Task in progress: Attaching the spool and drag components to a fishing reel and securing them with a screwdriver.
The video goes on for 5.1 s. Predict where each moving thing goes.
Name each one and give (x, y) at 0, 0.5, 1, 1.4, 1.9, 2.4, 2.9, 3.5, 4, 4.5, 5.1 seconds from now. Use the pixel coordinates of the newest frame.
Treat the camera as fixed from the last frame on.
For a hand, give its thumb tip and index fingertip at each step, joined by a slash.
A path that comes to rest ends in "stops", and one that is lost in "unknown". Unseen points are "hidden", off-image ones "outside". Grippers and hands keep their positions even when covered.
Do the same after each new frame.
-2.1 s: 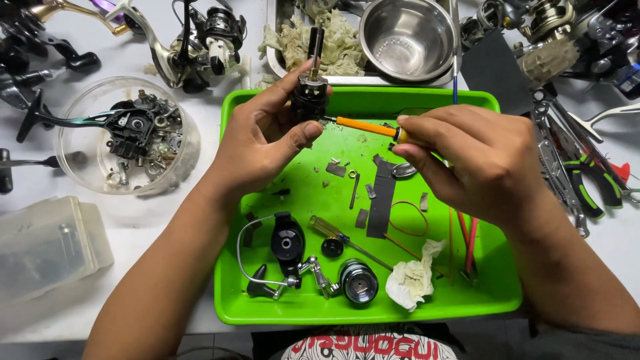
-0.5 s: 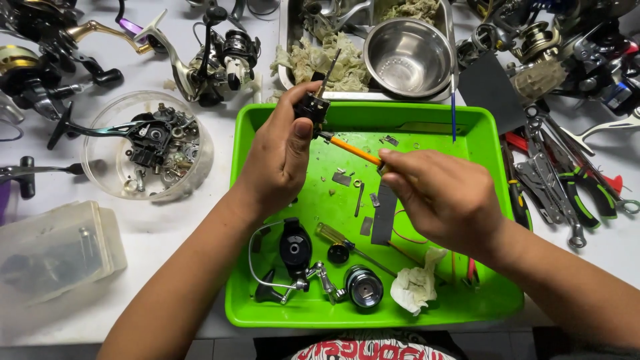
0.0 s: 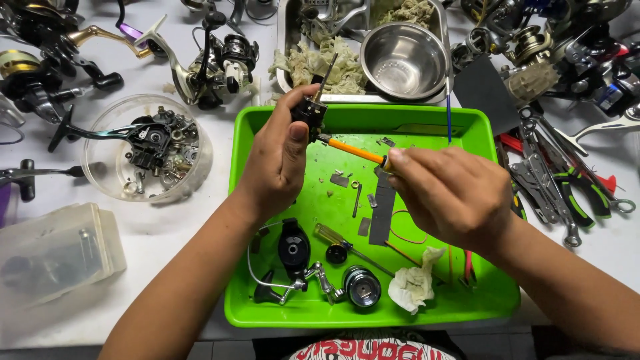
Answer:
left hand: (301, 127)/(316, 91) (298, 130)/(312, 90) (302, 133)/(312, 89) (303, 135)/(316, 90) (304, 135)/(316, 89) (306, 134)/(319, 91) (306, 135)/(321, 90) (308, 140)/(323, 93) (311, 134)/(321, 83) (305, 130)/(322, 83) (299, 130)/(320, 84)
right hand: (389, 177)/(392, 157) (388, 195)/(394, 159) (387, 186)/(380, 162) (391, 178)/(390, 153) (395, 183)/(379, 160) (389, 178)/(375, 170) (390, 190)/(386, 166) (404, 180)/(384, 161) (392, 179)/(382, 169) (398, 181)/(380, 169) (394, 196)/(388, 154)

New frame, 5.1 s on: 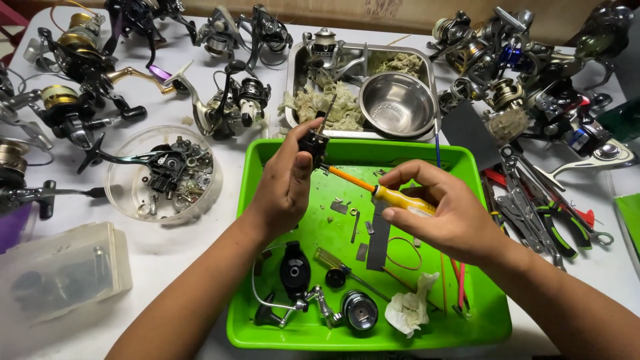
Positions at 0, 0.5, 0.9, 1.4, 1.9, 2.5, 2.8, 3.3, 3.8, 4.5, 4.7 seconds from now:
black fishing reel body: (313, 149) (317, 150) (321, 159) (326, 162) stops
orange-shafted screwdriver with yellow handle: (376, 191) (380, 192) (388, 192) (388, 199) (388, 201) (390, 200) (391, 200) (386, 200) stops
left hand: (306, 157)/(323, 120) (314, 166)/(325, 123) (337, 188)/(327, 120) (348, 186)/(329, 129) (352, 192)/(332, 133) (352, 192)/(338, 135) (354, 196)/(336, 136) (353, 188)/(331, 135) stops
right hand: (387, 218)/(381, 181) (397, 187)/(379, 184) (397, 204)/(386, 193) (405, 199)/(385, 191) (398, 213)/(382, 205) (398, 215)/(387, 200) (400, 207)/(386, 207) (399, 210)/(378, 203) (388, 216)/(378, 198) (381, 208)/(372, 203) (387, 210)/(381, 199)

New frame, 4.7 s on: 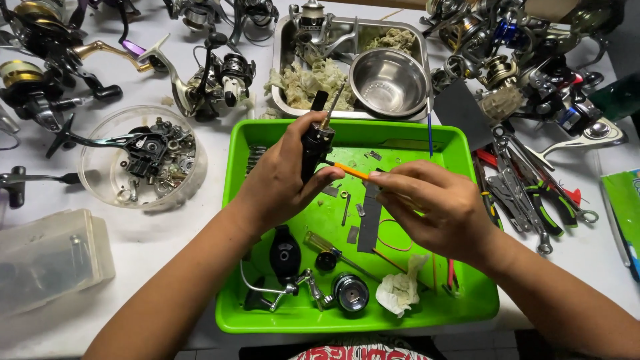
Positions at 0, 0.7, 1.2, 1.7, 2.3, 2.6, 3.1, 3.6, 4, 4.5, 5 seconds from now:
black fishing reel body: (316, 146) (245, 107) (227, 106) (227, 106) (234, 107) (234, 106) (244, 113) (281, 129) (282, 130) stops
orange-shafted screwdriver with yellow handle: (377, 182) (425, 159) (367, 149) (363, 154) (320, 159) (318, 161) (377, 116) (348, 126) (344, 125) (341, 125) (337, 130)
left hand: (344, 171)/(321, 111) (248, 108)/(255, 82) (219, 104)/(231, 80) (218, 104)/(232, 80) (226, 104)/(236, 73) (222, 104)/(238, 72) (229, 109)/(257, 80) (269, 131)/(296, 95) (273, 133)/(306, 114) (276, 135)/(306, 114) (278, 137)/(296, 92)
right hand: (380, 191)/(373, 179) (420, 174)/(414, 158) (377, 156)/(381, 158) (369, 156)/(372, 159) (328, 158)/(334, 160) (327, 152)/(333, 153) (354, 112)/(363, 129) (318, 133)/(316, 128) (315, 135)/(314, 129) (310, 136)/(310, 127) (309, 128)/(307, 123)

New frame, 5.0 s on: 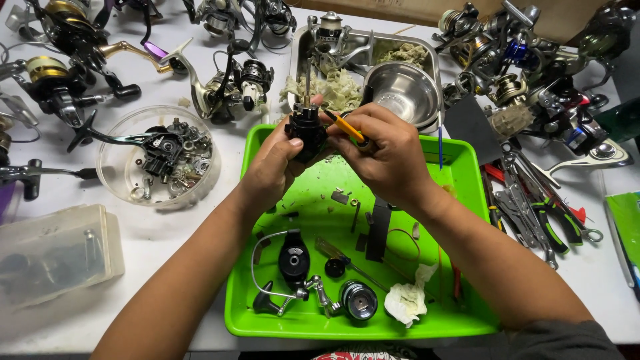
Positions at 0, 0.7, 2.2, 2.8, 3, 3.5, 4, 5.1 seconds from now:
black fishing reel body: (306, 135) (304, 136) (285, 127) stops
orange-shafted screwdriver with yellow handle: (358, 137) (358, 139) (368, 160) (364, 163) stops
left hand: (299, 142)/(317, 99) (319, 150)/(316, 100) (318, 134)/(304, 105) (318, 136)/(303, 107) (314, 137)/(305, 107) (318, 135)/(304, 108) (313, 133)/(306, 110) (311, 137)/(298, 111)
right hand: (330, 134)/(330, 129) (327, 135)/(329, 134) (375, 177)/(368, 157) (376, 176)/(363, 163) (374, 174)/(362, 162) (375, 174)/(361, 164) (367, 175)/(358, 161) (367, 173)/(378, 156)

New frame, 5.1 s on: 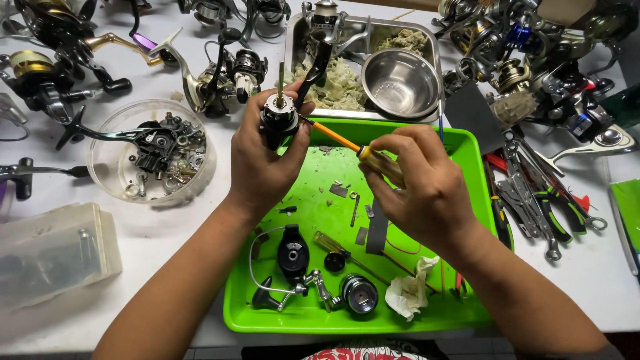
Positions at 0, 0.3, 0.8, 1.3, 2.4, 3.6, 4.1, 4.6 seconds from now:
right hand: (366, 165)/(377, 146) (357, 170)/(372, 138) (366, 158)/(372, 146) (355, 174)/(373, 144) (359, 170)/(375, 154) (350, 179)/(364, 143) (366, 160)/(369, 144) (360, 174)/(374, 141)

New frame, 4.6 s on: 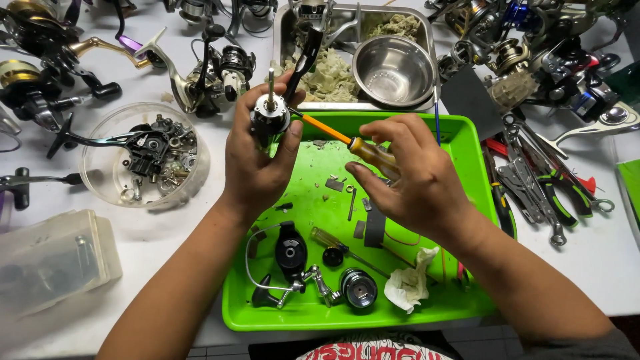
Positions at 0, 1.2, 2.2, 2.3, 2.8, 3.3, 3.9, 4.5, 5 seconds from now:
black fishing reel body: (270, 118) (265, 129) (276, 132) (270, 128) (236, 98) (226, 96) (252, 96) (272, 100) (274, 103)
orange-shafted screwdriver with yellow handle: (352, 143) (354, 146) (352, 153) (350, 150) (395, 126) (376, 141) (392, 108) (342, 102) (337, 106)
left hand: (298, 127)/(283, 91) (292, 133)/(278, 103) (300, 136)/(289, 108) (297, 132)/(286, 98) (261, 98)/(241, 69) (251, 95)/(233, 69) (238, 101)/(255, 65) (257, 104)/(283, 79) (248, 97)/(295, 93)
right hand: (351, 167)/(363, 133) (358, 164)/(367, 141) (354, 172)/(343, 143) (354, 167)/(344, 135) (386, 137)/(385, 138) (379, 150)/(388, 153) (370, 119)/(372, 120) (309, 114)/(308, 107) (304, 116)/(307, 107)

